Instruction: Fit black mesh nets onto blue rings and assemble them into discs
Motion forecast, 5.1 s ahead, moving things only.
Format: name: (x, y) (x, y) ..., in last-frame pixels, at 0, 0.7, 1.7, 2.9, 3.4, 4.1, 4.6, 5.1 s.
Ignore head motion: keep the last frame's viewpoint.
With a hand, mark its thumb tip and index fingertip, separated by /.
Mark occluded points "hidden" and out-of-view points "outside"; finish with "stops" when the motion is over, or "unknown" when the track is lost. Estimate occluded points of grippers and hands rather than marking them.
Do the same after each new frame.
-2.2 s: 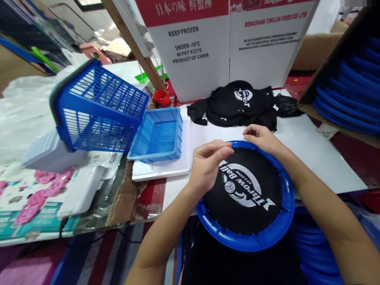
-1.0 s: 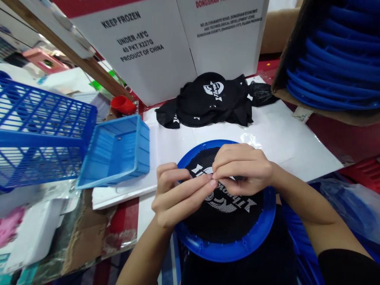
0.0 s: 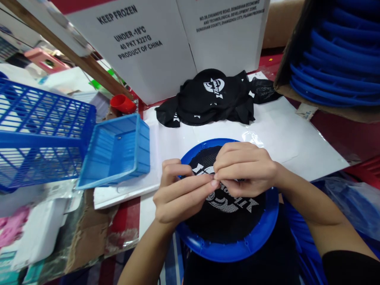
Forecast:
blue ring with black mesh net: (226, 200) (226, 200) (226, 200) (226, 200) (226, 200) (218, 199) (225, 239) outside
plain blue cover ring: hidden hidden outside outside outside (222, 176) (243, 227) hidden
left hand: (210, 180)/(219, 185) (210, 178)/(219, 182) (201, 145)/(198, 148) (192, 140)/(199, 137) (176, 134)/(183, 129) (212, 259)/(220, 225) outside/(245, 261) unknown
right hand: (215, 177)/(214, 185) (219, 175)/(214, 183) (237, 119)/(237, 122) outside outside (248, 218)/(226, 222) unknown

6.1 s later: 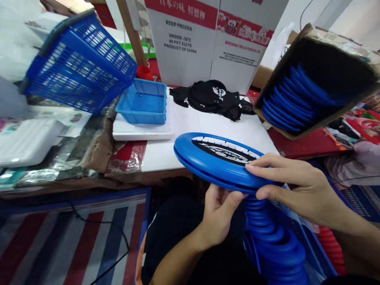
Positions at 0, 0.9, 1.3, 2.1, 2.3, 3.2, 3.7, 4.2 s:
blue ring with black mesh net: (224, 165) (227, 163) (228, 163) (232, 166) (233, 166) (225, 169) (220, 167) (216, 167)
plain blue cover ring: (224, 158) (226, 157) (228, 157) (233, 161) (233, 162) (225, 168) (220, 167) (216, 168)
left hand: (237, 192)/(239, 175) (237, 192)/(239, 179) (238, 193)/(240, 185) (247, 197)/(248, 184) (247, 197)/(248, 183) (222, 200)/(225, 193) (217, 191)/(210, 199) (211, 194)/(202, 191)
right hand: (253, 193)/(241, 170) (257, 192)/(241, 173) (259, 195)/(241, 175) (266, 197)/(248, 179) (266, 197)/(249, 180) (241, 210)/(222, 201) (220, 212)/(209, 204) (249, 183)/(247, 179)

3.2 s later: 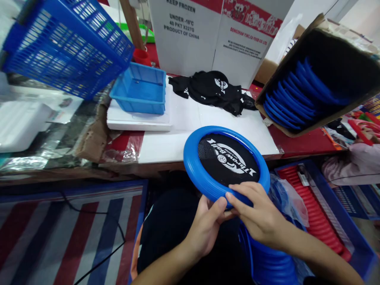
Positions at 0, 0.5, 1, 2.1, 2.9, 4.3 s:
blue ring with black mesh net: (226, 164) (220, 162) (215, 163) (210, 168) (205, 190) (193, 195)
plain blue cover ring: (226, 162) (220, 161) (215, 163) (210, 168) (205, 185) (193, 192)
left hand: (223, 194)/(225, 187) (216, 186)/(209, 193) (209, 188)/(200, 185) (199, 189)/(190, 176) (181, 203)/(179, 196) (179, 186)/(181, 182)
right hand: (240, 204)/(223, 195) (218, 206)/(208, 198) (248, 179)/(245, 175) (244, 170)/(241, 168) (260, 185)/(255, 166) (246, 189)/(239, 172)

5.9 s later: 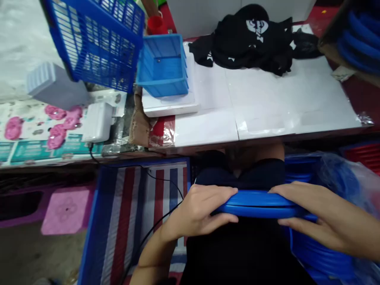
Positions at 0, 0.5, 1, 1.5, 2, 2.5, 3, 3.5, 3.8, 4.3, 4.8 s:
blue ring with black mesh net: (256, 207) (247, 176) (248, 172) (255, 173) (259, 177) (266, 188) (272, 189) (266, 180) (265, 172) (259, 165) (248, 172)
plain blue cover ring: (256, 199) (247, 174) (248, 170) (256, 170) (259, 173) (266, 185) (272, 186) (266, 178) (265, 170) (259, 163) (248, 170)
left hand: (240, 222)/(241, 191) (225, 207)/(231, 185) (232, 208)/(234, 175) (233, 185)/(244, 173) (248, 181)/(259, 170) (261, 192)/(264, 181) (253, 204)/(267, 182) (251, 196)/(264, 182) (246, 190)/(258, 170) (223, 172)/(235, 157) (207, 165)/(212, 156)
right hand: (283, 215)/(270, 194) (273, 207)/(259, 185) (285, 210)/(270, 183) (287, 194)/(269, 177) (269, 190)/(263, 175) (276, 200)/(267, 186) (290, 208)/(275, 189) (279, 202)/(275, 187) (280, 191)/(274, 177) (295, 179)/(290, 157) (304, 182)/(298, 163)

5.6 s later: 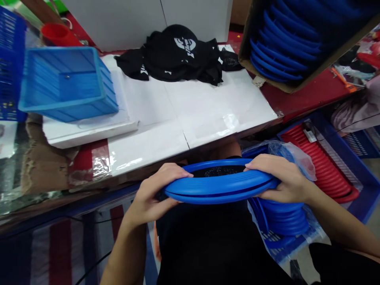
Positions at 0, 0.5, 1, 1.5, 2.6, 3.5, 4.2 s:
blue ring with black mesh net: (218, 177) (219, 178) (210, 176) (212, 178) (200, 179) (206, 176) (198, 179)
plain blue cover ring: (218, 174) (219, 175) (210, 174) (212, 176) (200, 178) (206, 174) (198, 177)
left hand: (185, 197)/(192, 175) (196, 203)/(207, 176) (189, 201)/(198, 179) (192, 204)/(196, 181) (193, 204)/(201, 190) (170, 198)/(178, 182) (145, 188)/(149, 171)
right hand: (251, 191)/(242, 166) (240, 204)/(231, 175) (232, 199)/(223, 183) (234, 195)/(225, 179) (204, 203)/(199, 191) (233, 179)/(223, 164) (246, 177)/(238, 165)

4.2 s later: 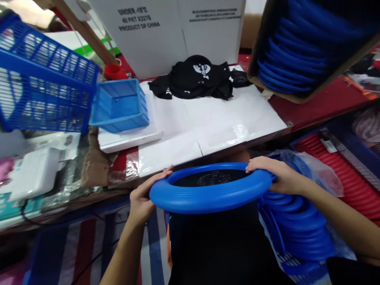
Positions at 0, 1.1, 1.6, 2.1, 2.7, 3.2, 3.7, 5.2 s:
blue ring with black mesh net: (211, 182) (231, 176) (222, 181) (223, 184) (225, 174) (231, 166) (222, 171) (214, 173)
plain blue cover ring: (211, 180) (231, 175) (223, 178) (223, 181) (225, 171) (231, 164) (221, 168) (214, 173)
left hand: (167, 188)/(170, 174) (224, 195)/(234, 180) (193, 193)/(196, 174) (216, 195)/(222, 177) (199, 186)/(198, 165) (211, 174)/(217, 161) (189, 178)/(190, 167) (168, 226)/(171, 176)
right hand: (255, 182)/(248, 171) (245, 195)/(238, 175) (247, 185)/(239, 174) (232, 194)/(225, 176) (252, 179)/(243, 162) (243, 167)/(246, 150) (255, 167)/(256, 155) (255, 150)/(241, 150)

